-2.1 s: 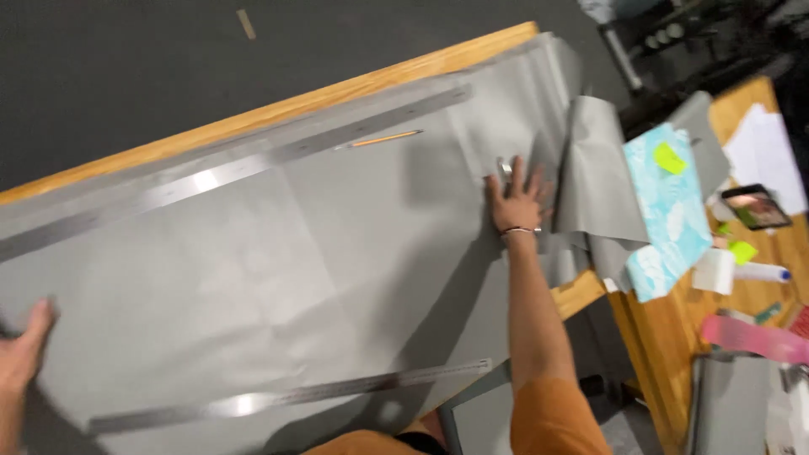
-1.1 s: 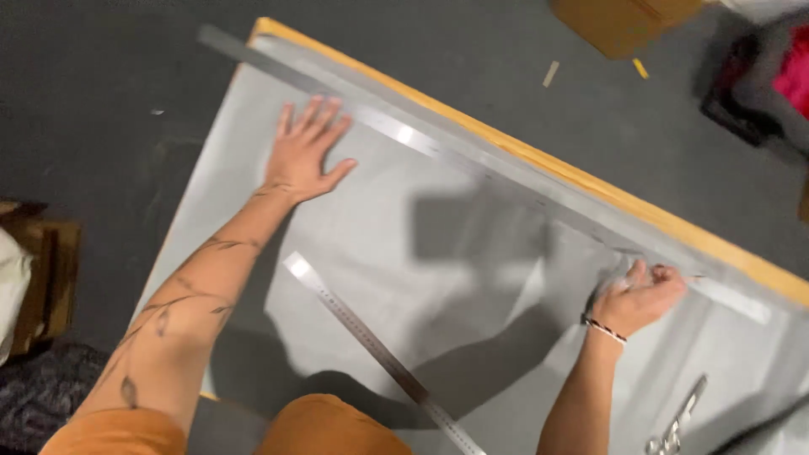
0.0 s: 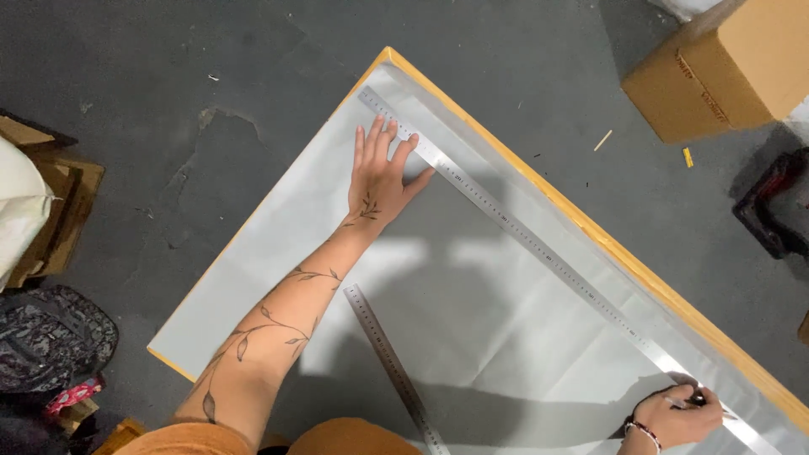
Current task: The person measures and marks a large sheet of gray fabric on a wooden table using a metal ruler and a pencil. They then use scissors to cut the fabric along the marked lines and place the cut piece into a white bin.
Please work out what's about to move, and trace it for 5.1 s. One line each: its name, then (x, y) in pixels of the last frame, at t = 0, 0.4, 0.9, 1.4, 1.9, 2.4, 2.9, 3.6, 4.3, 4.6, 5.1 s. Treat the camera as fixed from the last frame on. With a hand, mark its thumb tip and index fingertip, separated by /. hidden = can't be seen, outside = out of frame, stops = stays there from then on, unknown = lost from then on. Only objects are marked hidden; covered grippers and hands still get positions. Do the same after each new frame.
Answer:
long metal ruler: (560, 267) (563, 272) (556, 269) (553, 268) (531, 251) (551, 262) (551, 261) (562, 274) (546, 260) (548, 262) (557, 268)
left hand: (431, 166)/(414, 142) (431, 163)/(396, 119) (426, 161)/(391, 119) (428, 162)/(396, 117) (422, 159)/(408, 120) (420, 157)/(410, 123) (415, 150)/(396, 115) (424, 166)/(397, 119) (434, 167)/(404, 122) stops
right hand: (696, 387)/(705, 392) (692, 395)/(700, 392) (689, 391)/(698, 393) (696, 391)/(699, 393) (693, 395)/(711, 387) (694, 393)/(721, 383) (689, 392)/(718, 379) (691, 398)/(714, 384) stops

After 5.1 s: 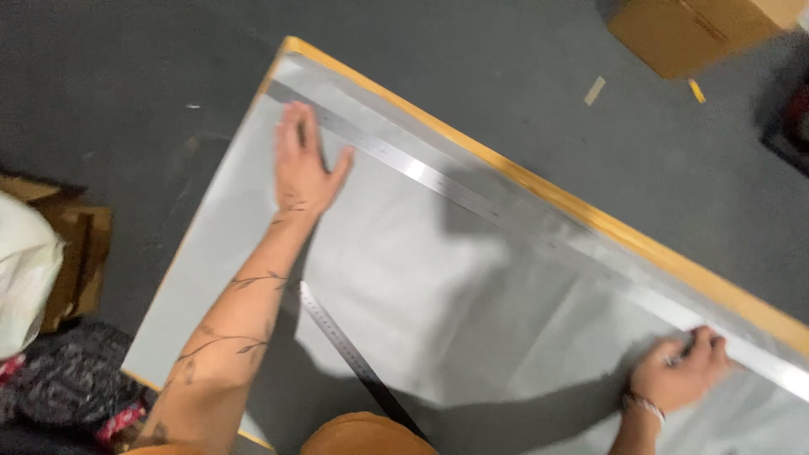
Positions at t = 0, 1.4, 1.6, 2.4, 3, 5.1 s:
long metal ruler: (531, 230) (536, 231) (535, 232) (519, 225) (513, 221) hidden
pencil: (703, 361) (712, 358) (712, 360) (627, 318) (621, 318) (704, 288)
left hand: (348, 149)/(307, 105) (370, 142)/(340, 143) unknown
right hand: (680, 346)/(699, 327) (679, 338)/(716, 325) (682, 340)/(720, 327) (616, 317)/(618, 287) (614, 311)/(613, 287) (678, 280)/(666, 278)

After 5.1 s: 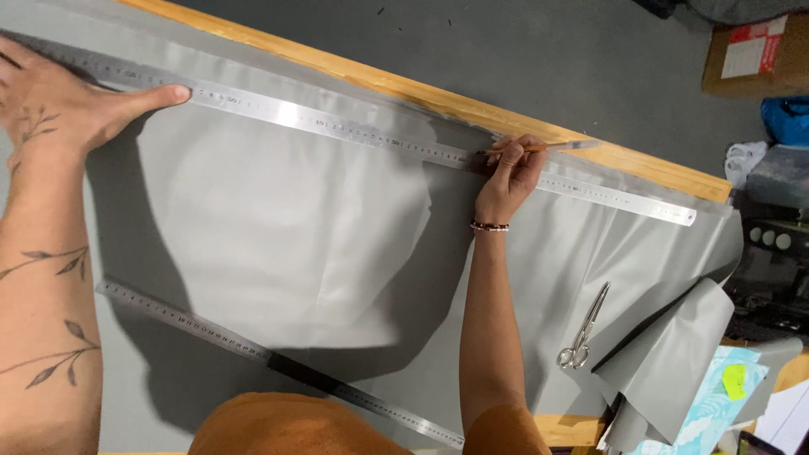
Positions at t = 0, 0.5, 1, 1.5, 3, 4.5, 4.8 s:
long metal ruler: hidden (297, 116) (311, 125) (286, 111) (404, 159) (364, 253) (331, 272)
pencil: (544, 148) (370, 104) outside outside (590, 322) (587, 339) (587, 339)
right hand: (519, 147)/(511, 149) (362, 110)/(356, 119) outside outside (568, 340)/(574, 331) (500, 322)/(497, 302) (476, 353)/(474, 330)

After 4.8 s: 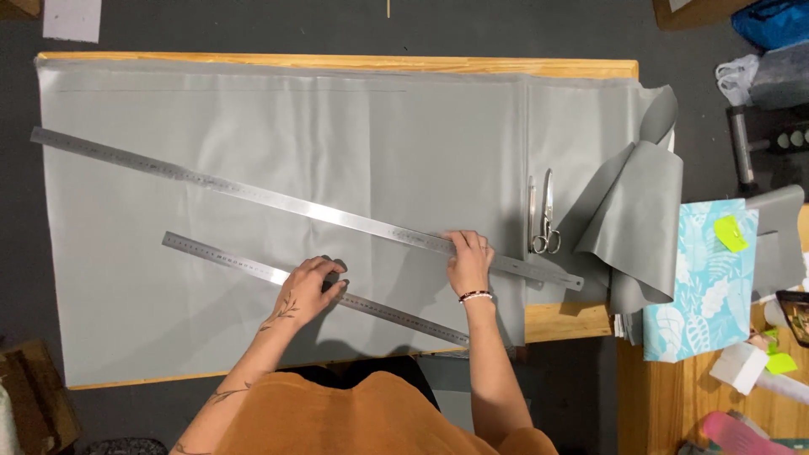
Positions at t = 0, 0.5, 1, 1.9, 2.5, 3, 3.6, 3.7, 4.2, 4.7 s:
long metal ruler: (316, 211) (298, 208) stops
metal scissors: (546, 217) (544, 213) (534, 197) (7, 279) outside (11, 77) outside outside outside outside
large gray fabric sheet: (316, 221) (316, 221) (316, 221) (316, 221) (316, 221) (316, 221) (258, 242) (256, 243) (250, 247) (249, 246)
left hand: (342, 283)/(342, 273) (347, 291)/(345, 281) (304, 306)/(307, 297) outside outside outside/(6, 42) (8, 51)/(40, 58) (10, 61)/(48, 65) (17, 74)/(55, 78) (19, 72)/(57, 76)
right hand: (456, 261)/(447, 240) (541, 241)/(552, 234) (519, 233)/(527, 235) outside/(32, 292) outside outside outside outside outside outside

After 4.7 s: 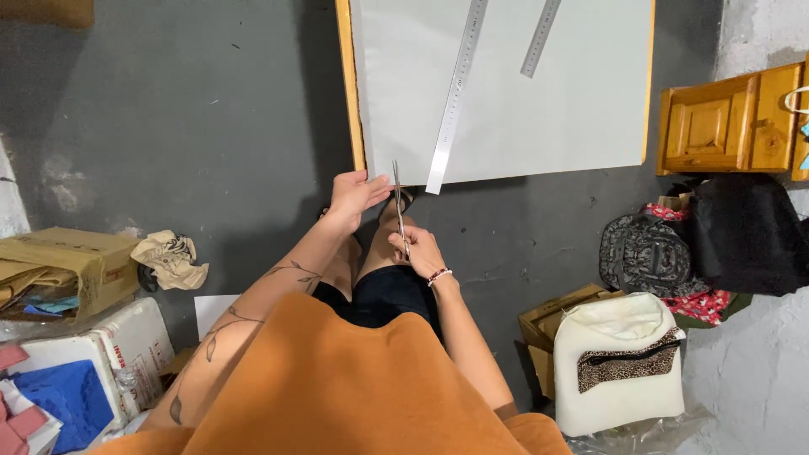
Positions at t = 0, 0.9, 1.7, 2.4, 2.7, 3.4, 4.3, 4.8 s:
metal scissors: (399, 210) (399, 209) (397, 195) (394, 196) (393, 185) (393, 179) (390, 161) (387, 148)
large gray fabric sheet: (503, 44) (504, 44) (503, 48) (502, 47) (503, 48) (505, 39) (500, 28) (502, 23)
left hand: (390, 174)/(374, 173) (390, 173)/(371, 173) (390, 177)/(371, 178) (386, 181)/(366, 181) (387, 185)/(368, 185) (381, 192)/(374, 195) stops
right hand: (383, 234)/(395, 254) (380, 230)/(397, 255) (379, 218)/(396, 242) (374, 219)/(393, 244) (375, 208)/(393, 236) (374, 197)/(392, 227) (374, 181)/(387, 207) (371, 167)/(390, 196)

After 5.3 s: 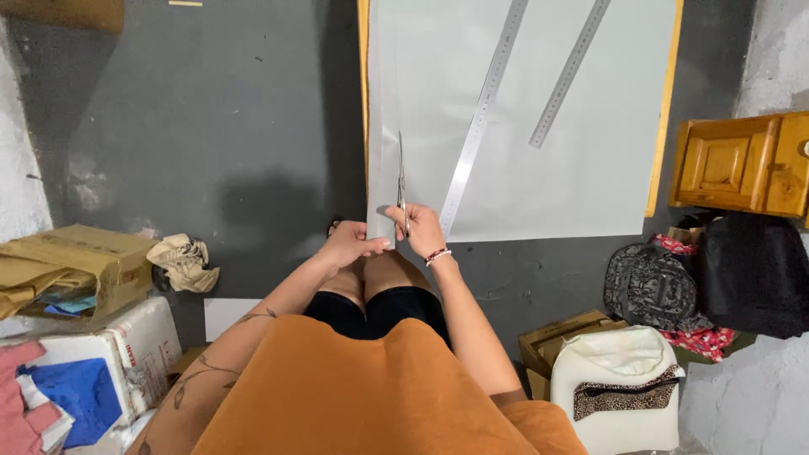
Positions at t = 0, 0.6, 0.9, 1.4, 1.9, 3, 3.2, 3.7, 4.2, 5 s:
metal scissors: (402, 185) (405, 180) (404, 170) (403, 150) (403, 140) (401, 114) (402, 113) (400, 111) (398, 88) (397, 68)
large gray fabric sheet: (521, 73) (524, 51) (523, 53) (526, 46) (525, 37) (531, 8) (531, 2) (522, 12) outside (522, 7)
left hand: (393, 242)/(388, 236) (391, 138)/(383, 142) (384, 140)/(379, 147) (391, 137)/(386, 143) (391, 141)/(387, 146) (386, 145)/(379, 152) (388, 142)/(380, 150) (385, 74)/(377, 88) (386, 69)/(382, 83) (382, 81)/(378, 93)
right hand: (384, 204)/(399, 233) (388, 199)/(400, 228) (384, 190)/(397, 220) (384, 168)/(397, 200) (382, 157)/(397, 190) (381, 129)/(400, 162) (381, 128)/(399, 161) (381, 128)/(397, 161) (383, 106)/(395, 142) (377, 84)/(392, 120)

